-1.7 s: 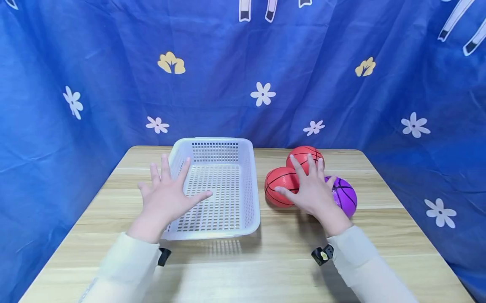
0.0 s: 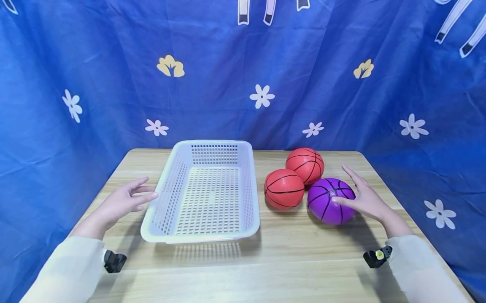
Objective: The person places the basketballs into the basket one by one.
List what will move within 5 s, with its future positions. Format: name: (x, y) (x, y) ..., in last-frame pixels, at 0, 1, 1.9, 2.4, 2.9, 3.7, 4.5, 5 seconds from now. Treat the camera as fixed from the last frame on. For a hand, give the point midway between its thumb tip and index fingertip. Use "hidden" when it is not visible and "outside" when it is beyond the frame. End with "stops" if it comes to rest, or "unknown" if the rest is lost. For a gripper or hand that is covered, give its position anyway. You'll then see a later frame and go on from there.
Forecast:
purple basketball: (331, 201) (333, 202) (332, 168) (292, 157) (261, 152) (222, 148) (205, 158) (201, 168)
left hand: (137, 186) (145, 193) (145, 193) unknown
right hand: (327, 183) (330, 196) (332, 164) (290, 151) (256, 146) (214, 142) (193, 151) (188, 160)

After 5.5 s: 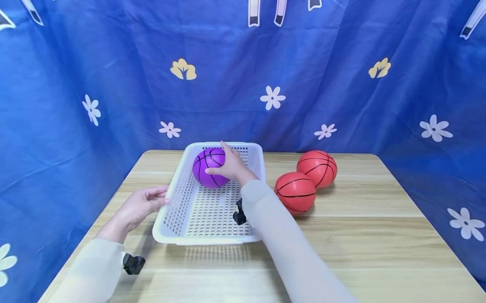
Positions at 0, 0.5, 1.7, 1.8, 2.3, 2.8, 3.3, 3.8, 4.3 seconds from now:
red basketball: (317, 169) (317, 169) (317, 169) (317, 169) (317, 169) (315, 169) (322, 161) (310, 148) (277, 152)
right hand: (201, 154) (218, 131) (291, 146) (294, 147) (305, 158) (307, 162) (316, 153) (304, 137) (270, 140)

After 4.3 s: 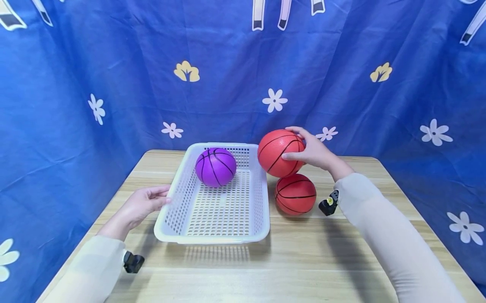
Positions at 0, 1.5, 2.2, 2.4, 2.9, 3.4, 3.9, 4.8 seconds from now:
red basketball: (281, 153) (203, 206) (200, 211) stops
right hand: (273, 142) (184, 196) (178, 203) (178, 203) (180, 198) (200, 171) (243, 156) (278, 181)

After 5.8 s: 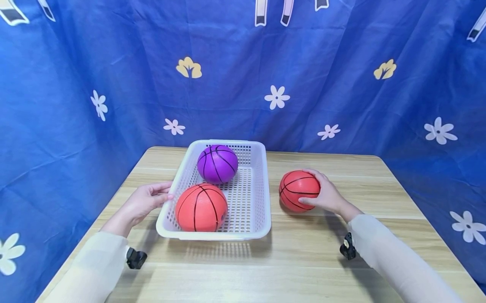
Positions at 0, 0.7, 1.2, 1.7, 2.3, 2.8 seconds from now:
red basketball: (299, 191) (286, 161) (259, 160) (241, 172) (238, 177) (239, 179)
right hand: (289, 184) (278, 156) (250, 155) (230, 167) (227, 175) (231, 175)

